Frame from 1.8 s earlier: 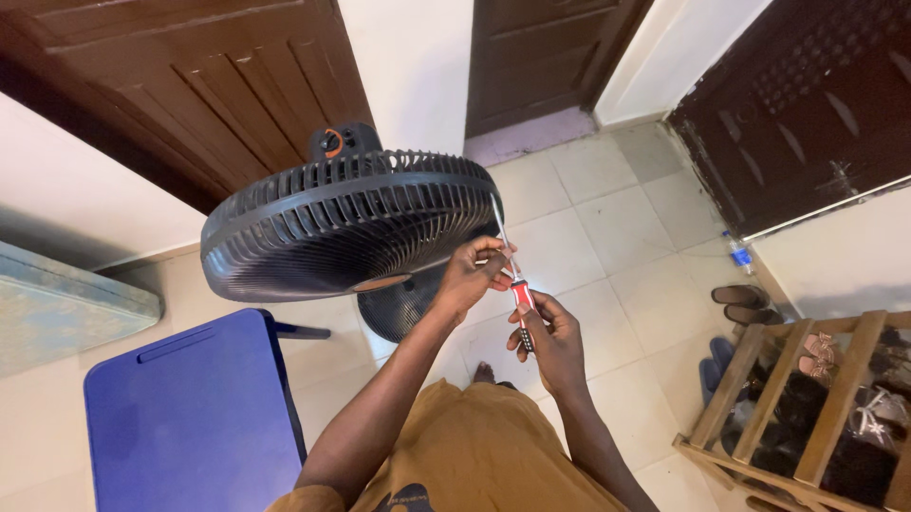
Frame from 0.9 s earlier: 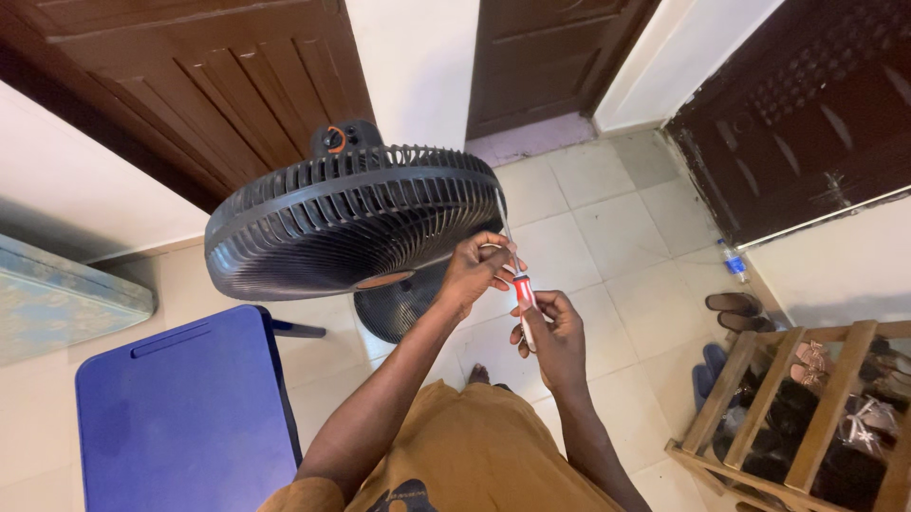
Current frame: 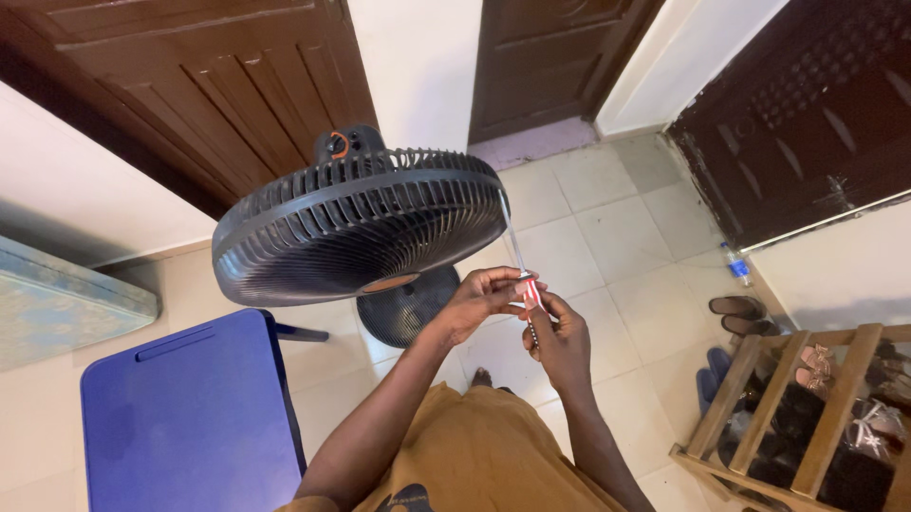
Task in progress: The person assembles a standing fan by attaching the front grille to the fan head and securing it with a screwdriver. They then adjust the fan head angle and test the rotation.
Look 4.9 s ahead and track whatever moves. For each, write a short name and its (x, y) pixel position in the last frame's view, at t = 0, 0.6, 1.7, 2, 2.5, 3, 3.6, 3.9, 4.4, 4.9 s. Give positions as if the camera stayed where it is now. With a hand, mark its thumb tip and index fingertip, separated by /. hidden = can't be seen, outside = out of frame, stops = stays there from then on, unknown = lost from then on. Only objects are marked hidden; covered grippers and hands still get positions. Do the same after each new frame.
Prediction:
screwdriver with red and white handle: (527, 277) (524, 275) (530, 272) (531, 269) (526, 268) (500, 289) (309, 426) (268, 427) (256, 425) (263, 430)
left hand: (524, 286)/(533, 280) (525, 288)/(536, 283) (529, 282)/(537, 276) (524, 276)/(536, 270) (527, 275)/(534, 268) (504, 306)/(506, 287) (329, 402)/(325, 387) (280, 422)/(272, 416) (260, 430)/(261, 421) (246, 432)/(276, 427)
right hand: (530, 301)/(524, 300) (527, 300)/(535, 301) (523, 299)/(541, 288) (534, 294)/(539, 282) (537, 287)/(531, 285) (500, 313)/(500, 306) (425, 332)/(424, 315) (333, 379)/(328, 371) (268, 429)/(265, 421) (261, 424)/(265, 438)

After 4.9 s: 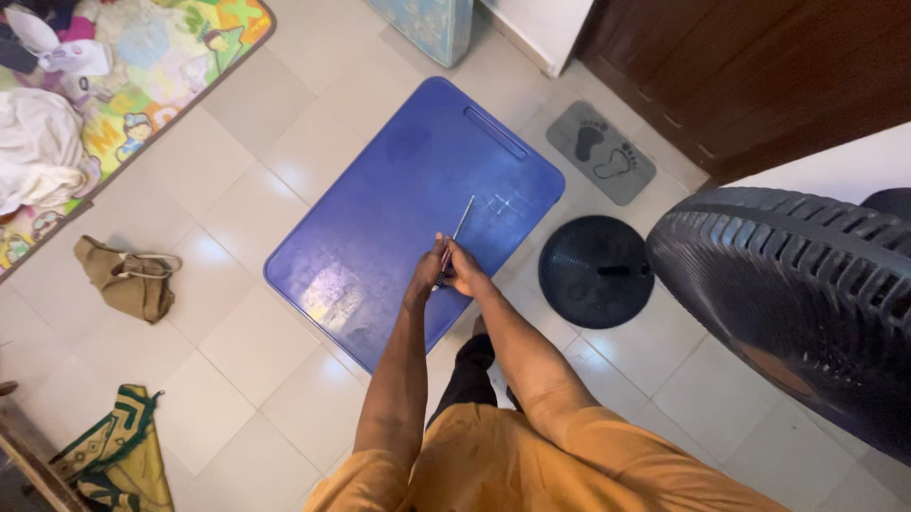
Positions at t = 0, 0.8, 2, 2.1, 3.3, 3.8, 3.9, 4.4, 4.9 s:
screwdriver with red and white handle: (451, 245) (492, 258) stops
black standing fan: (804, 306) (804, 306) (904, 292) (879, 279) (751, 211) outside outside outside (807, 213)
left hand: (439, 232)/(453, 247) (489, 250)/(480, 226) (869, 236)/(895, 160) (793, 195)/(808, 132) (570, 142)/(592, 133) outside outside outside (625, 106)/(664, 91)
right hand: (448, 235)/(436, 242) (517, 271)/(503, 263) outside outside (847, 363)/(816, 324) outside outside outside outside

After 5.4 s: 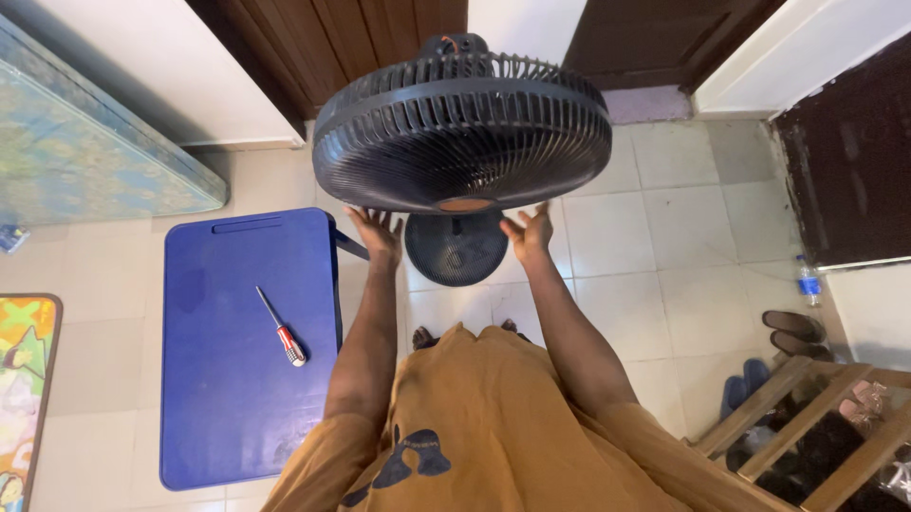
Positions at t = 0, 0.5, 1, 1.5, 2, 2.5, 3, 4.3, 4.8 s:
black standing fan: (461, 137) (461, 137) (456, 136) (469, 140) (467, 133) (466, 103) (467, 99) (407, 145) (377, 128)
left hand: (347, 213)/(368, 201) (348, 207)/(369, 202) (349, 199)/(349, 191) (355, 192)/(314, 141) (335, 178)/(326, 136) (333, 118)/(338, 111) (333, 99)/(341, 104) (286, 95)/(302, 98) (274, 40)/(319, 47)
right hand: (547, 203)/(535, 202) (597, 194)/(585, 202) (605, 189)/(596, 184) (584, 173)/(619, 129) (609, 159)/(607, 112) (611, 105)/(610, 80) (612, 89)/(609, 80) (495, 256)/(534, 200) (456, 285)/(472, 224)

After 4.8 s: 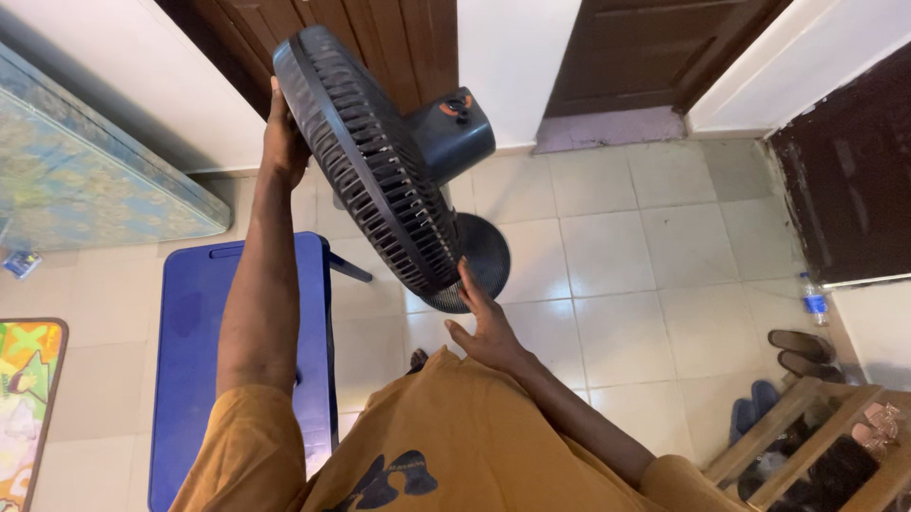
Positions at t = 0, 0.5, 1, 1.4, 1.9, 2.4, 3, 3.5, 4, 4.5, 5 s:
black standing fan: (373, 164) (378, 153) (375, 152) (376, 151) (381, 152) (396, 167) (402, 167) (404, 172) stops
left hand: (272, 84)/(317, 88) (288, 71)/(331, 66) (296, 67)/(352, 70) (298, 67)/(349, 70) (296, 67)/(348, 67) (260, 73)/(280, 69) (282, 67)/(299, 57) (286, 75)/(296, 64) (285, 76)/(300, 67) (286, 80)/(298, 71) (277, 77)/(303, 75)
right hand: (449, 321)/(465, 260) (445, 322)/(456, 260) (436, 327)/(439, 267) (436, 328)/(441, 267) (439, 323)/(448, 262) (459, 300)/(502, 242) (488, 137)/(488, 133) (478, 112)/(496, 118) (468, 116)/(484, 107) (468, 116)/(481, 111) (499, 171)/(511, 135)

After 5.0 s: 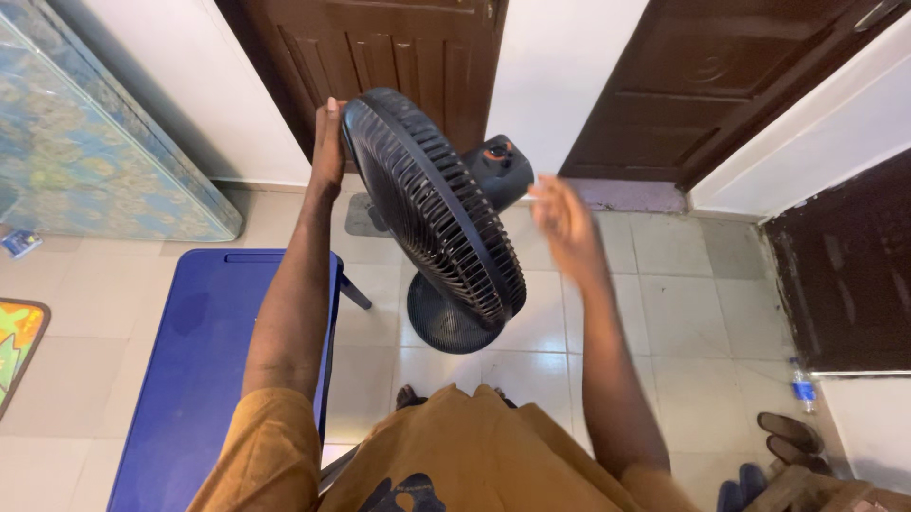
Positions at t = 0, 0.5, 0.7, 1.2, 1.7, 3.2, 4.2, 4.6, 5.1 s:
black standing fan: (434, 209) (441, 216) (451, 226) (477, 222) (505, 232) (546, 218) (542, 221) (544, 223) (542, 212)
left hand: (326, 105)/(348, 105) (329, 100)/(361, 107) (326, 131)/(347, 128) (345, 190)/(352, 177) (383, 244)/(382, 230) (506, 369)/(503, 325) (467, 197)/(461, 164) (517, 322)/(492, 263) (549, 415)/(542, 334)
right hand: (530, 215)/(542, 182) (500, 333)/(548, 282) (541, 321)/(580, 278) (601, 259)/(616, 235) (626, 215)/(631, 199) (570, 126)/(555, 141) (601, 138)/(588, 133) (605, 114)/(560, 128) (576, 111)/(554, 135)

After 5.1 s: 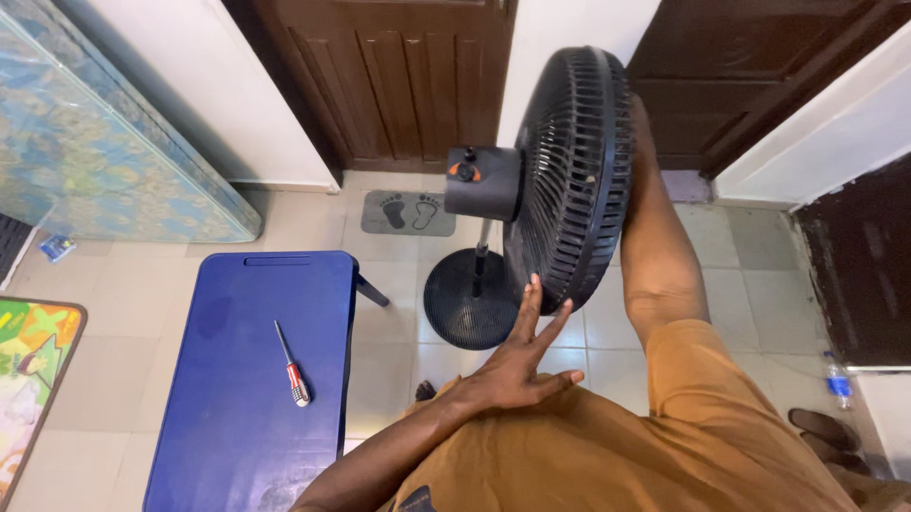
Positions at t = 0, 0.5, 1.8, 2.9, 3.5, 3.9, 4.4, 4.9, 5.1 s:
black standing fan: (567, 181) (562, 177) (544, 188) (487, 171) (492, 170) (494, 159) (495, 176) (499, 198) (493, 196)
left hand: (578, 382)/(568, 304) (578, 386)/(569, 308) (530, 333)/(474, 283) (381, 171)/(349, 147) (377, 146)/(366, 130) (378, 135)/(367, 122) (381, 176)/(359, 144) (490, 204)/(476, 146) (462, 197)/(444, 143)
right hand: (600, 75)/(578, 101) (630, 71)/(606, 89) (668, 87)/(641, 87) (597, 179)/(625, 130) (609, 153)/(620, 116) (615, 138)/(623, 108) (615, 185)/(626, 132) (496, 215)/(504, 140) (530, 199)/(533, 132)

